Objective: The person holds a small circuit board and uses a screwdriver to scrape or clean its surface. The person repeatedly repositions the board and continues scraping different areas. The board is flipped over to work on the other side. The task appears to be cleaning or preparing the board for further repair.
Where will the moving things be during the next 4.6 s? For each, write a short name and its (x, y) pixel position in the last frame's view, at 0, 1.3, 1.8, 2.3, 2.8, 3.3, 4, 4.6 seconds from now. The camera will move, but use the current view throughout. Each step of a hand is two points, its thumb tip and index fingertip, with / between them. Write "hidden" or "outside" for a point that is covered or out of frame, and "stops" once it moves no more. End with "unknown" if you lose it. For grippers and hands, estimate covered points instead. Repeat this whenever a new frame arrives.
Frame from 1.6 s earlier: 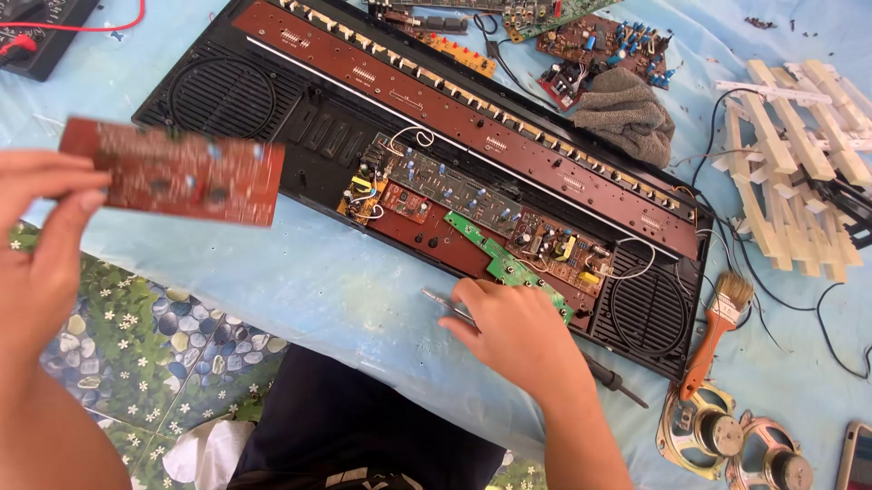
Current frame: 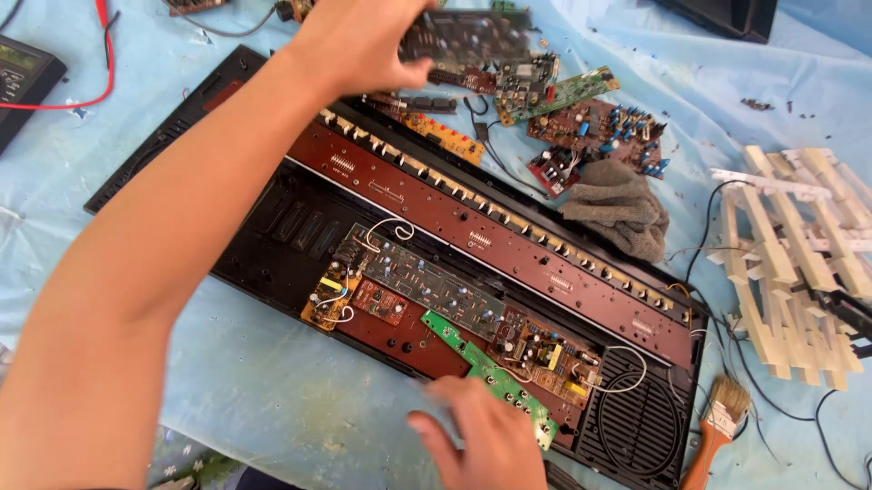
slim metal screwdriver: (433, 393) (662, 426) (663, 417) (662, 417) (653, 417) (650, 414) stops
right hand: (417, 416)/(440, 399) (636, 398)/(641, 376) (653, 396)/(642, 375) (650, 392)/(641, 374) (632, 392)/(632, 371) (626, 389)/(625, 365) stops

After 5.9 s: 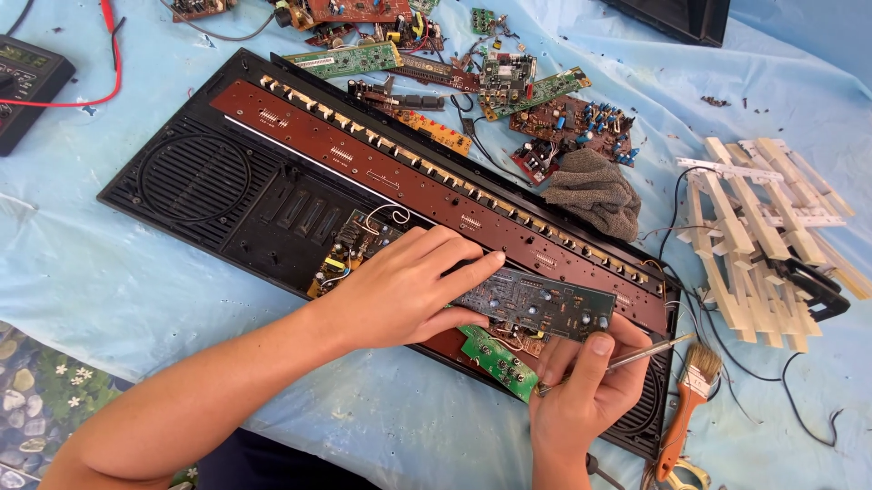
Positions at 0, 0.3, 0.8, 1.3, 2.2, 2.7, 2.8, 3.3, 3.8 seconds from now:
dark green circuit board with blue capacitors: (515, 297) (512, 295) (511, 297) (510, 300) (455, 166) (335, 143) (324, 157) (344, 164) (371, 155)
slim metal screwdriver: (620, 362) (620, 357) (621, 361) (620, 359) (520, 343) (363, 396) (354, 417) (351, 426) (527, 378)
left hand: (488, 323)/(497, 261) (488, 323)/(497, 260) (487, 326)/(496, 261) (490, 328)/(493, 265) (454, 232)/(419, 185) (370, 215)/(362, 125) (359, 226)/(355, 122) (375, 236)/(366, 131) (389, 239)/(380, 134)
right hand: (604, 337)/(601, 324) (603, 335)/(601, 320) (604, 336)/(599, 322) (606, 339)/(598, 321) (518, 339)/(488, 315) (366, 392)/(364, 376) (357, 391)/(366, 397) (362, 395)/(367, 395) (508, 381)/(529, 363)

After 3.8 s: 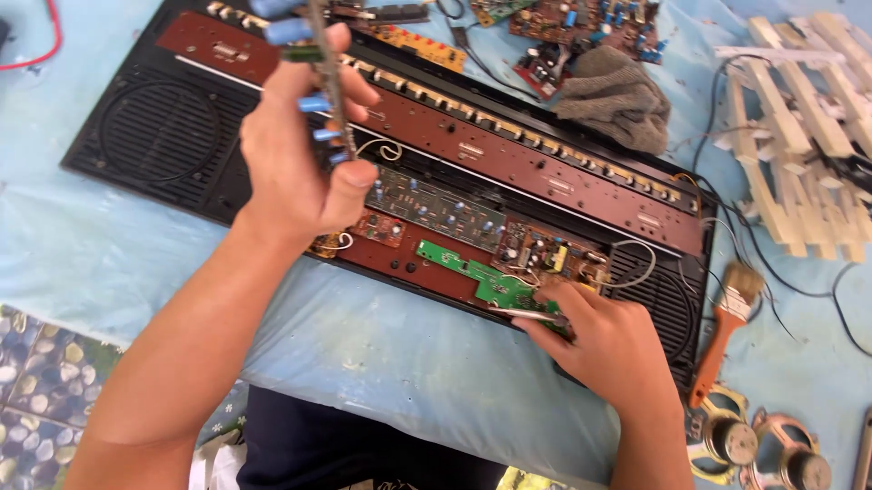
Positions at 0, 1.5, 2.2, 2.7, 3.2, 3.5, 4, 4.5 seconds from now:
dark green circuit board with blue capacitors: (320, 68) (348, 120) (522, 175) (529, 184) (532, 198) (525, 202) (509, 190) (507, 192)
slim metal screwdriver: (542, 317) (606, 284) (596, 266) (569, 267) (608, 270) (596, 273) (554, 288) (547, 290)
bright green stepped button board: (493, 282) (509, 296) stops
left hand: (357, 173)/(332, 42) (383, 138)/(351, 113) (483, 221)/(463, 160) (500, 253)/(483, 177) (498, 254)/(494, 178) (490, 255)/(482, 185) (494, 258)/(487, 190) (488, 259)/(480, 207)
right hand: (521, 322)/(544, 301) (594, 289)/(600, 254) (607, 284)/(628, 268) (573, 278)/(591, 273) (615, 298)/(629, 281) (617, 307)/(618, 282) (562, 301)/(571, 288) (548, 302)/(558, 297)

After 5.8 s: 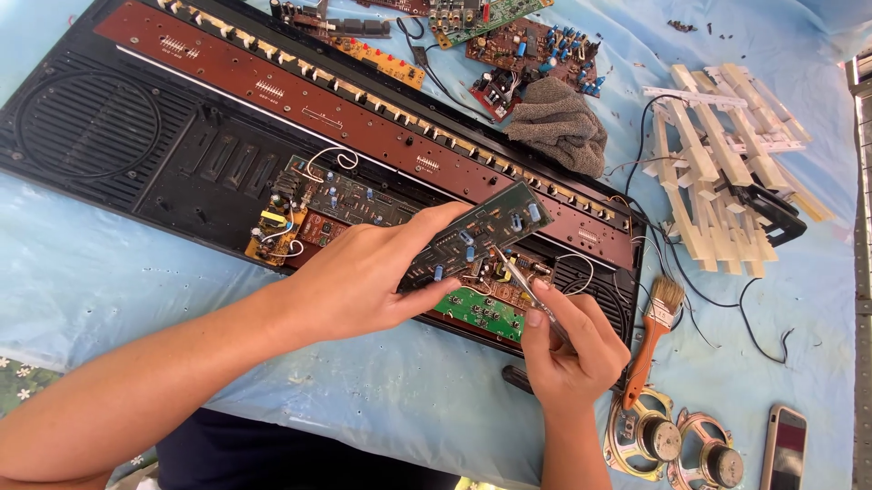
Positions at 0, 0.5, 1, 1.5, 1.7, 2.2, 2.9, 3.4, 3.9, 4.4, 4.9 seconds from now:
dark green circuit board with blue capacitors: (470, 238) (463, 242) (464, 244) (471, 250) (478, 255) (466, 241) (497, 326) (488, 305) (454, 245) (456, 258) (465, 271)
slim metal screwdriver: (535, 299) (522, 297) (520, 298) (522, 302) (521, 306) (547, 301) (545, 296) (552, 275) (510, 297) (512, 295) (506, 303)
left hand: (453, 286)/(466, 207) (439, 284)/(464, 214) (439, 286)/(469, 215) (441, 289)/(471, 217) (440, 289)/(470, 228) (453, 291)/(454, 234) (461, 338)/(473, 325) (469, 354)/(472, 307) (469, 285)/(458, 255) (451, 294)/(462, 241) (450, 300)/(458, 256)
right hand: (536, 307)/(541, 289) (524, 309)/(517, 282) (527, 310)/(513, 281) (526, 313)/(515, 284) (526, 318)/(510, 290) (543, 321)/(532, 298) (480, 337)/(500, 309) (561, 316)/(547, 271) (516, 305)/(522, 292) (519, 301)/(521, 288) (496, 300)/(488, 295)

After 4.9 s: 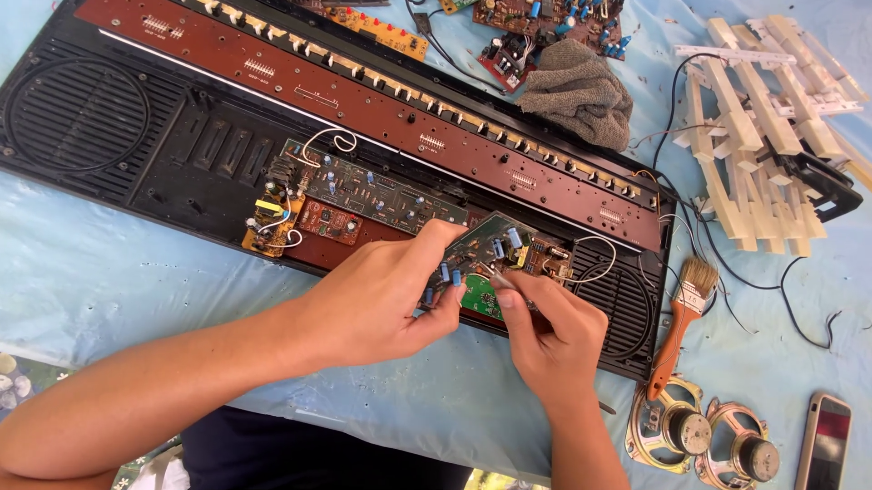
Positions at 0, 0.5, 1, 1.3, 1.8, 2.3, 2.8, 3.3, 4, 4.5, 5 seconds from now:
dark green circuit board with blue capacitors: (471, 257) (466, 259) (469, 263) (467, 257) (460, 250) (458, 249) (454, 242) (350, 197) (227, 176) (300, 176) (294, 179)
slim metal screwdriver: (518, 291) (517, 293) (520, 296) (524, 300) (548, 300) (554, 291) (533, 289) (518, 295) (432, 313) (462, 314) (457, 306)
left hand: (456, 290)/(464, 241) (458, 296)/(461, 254) (455, 297)/(459, 260) (466, 303)/(463, 262) (466, 294)/(475, 221) (465, 293)/(476, 209) (470, 286)/(472, 207) (252, 151)/(374, 137) (106, 149)/(270, 161) (176, 167)/(346, 165) (167, 170)/(322, 163)
right hand: (506, 289)/(498, 283) (514, 290)/(507, 282) (516, 296)/(530, 296) (518, 295)/(524, 290) (549, 305)/(544, 288) (553, 301)/(551, 274) (534, 296)/(537, 273) (518, 305)/(521, 284) (445, 324)/(435, 303) (458, 317)/(463, 301) (462, 306)/(460, 296)

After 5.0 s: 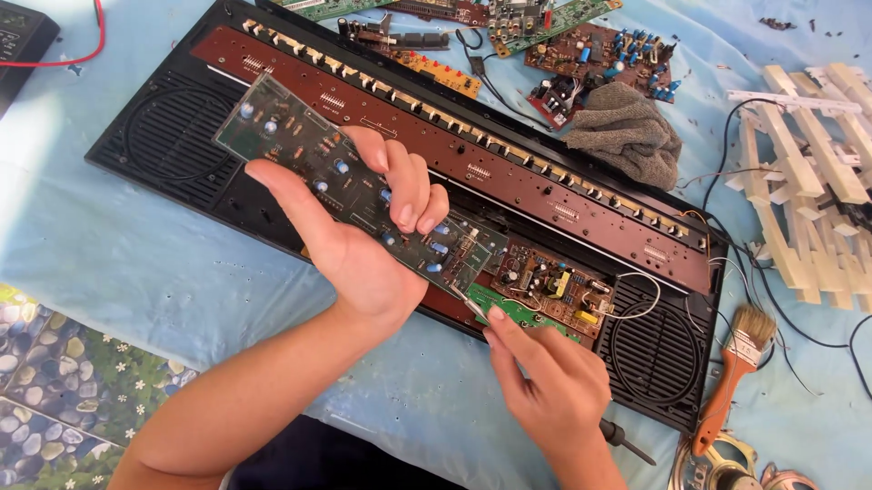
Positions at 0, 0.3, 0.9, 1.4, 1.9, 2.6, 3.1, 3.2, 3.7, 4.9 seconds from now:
dark green circuit board with blue capacitors: (357, 185) (336, 185) (337, 194) (347, 198) (348, 196) (351, 194) (342, 194) (339, 196) (331, 193) (311, 196)
left hand: (258, 170)/(382, 173) (238, 182)/(367, 177) (239, 179)/(362, 179) (250, 173)/(372, 185) (254, 171)/(373, 180) (262, 175)/(380, 186) (253, 187)/(378, 191) (255, 193)/(381, 195) (233, 192)/(363, 188) (219, 211)/(356, 194)
right hand: (496, 324)/(494, 313) (484, 338)/(486, 317) (488, 333)/(485, 313) (488, 342)/(485, 320) (491, 335)/(491, 316) (502, 332)/(502, 311) (492, 331)/(489, 317) stops

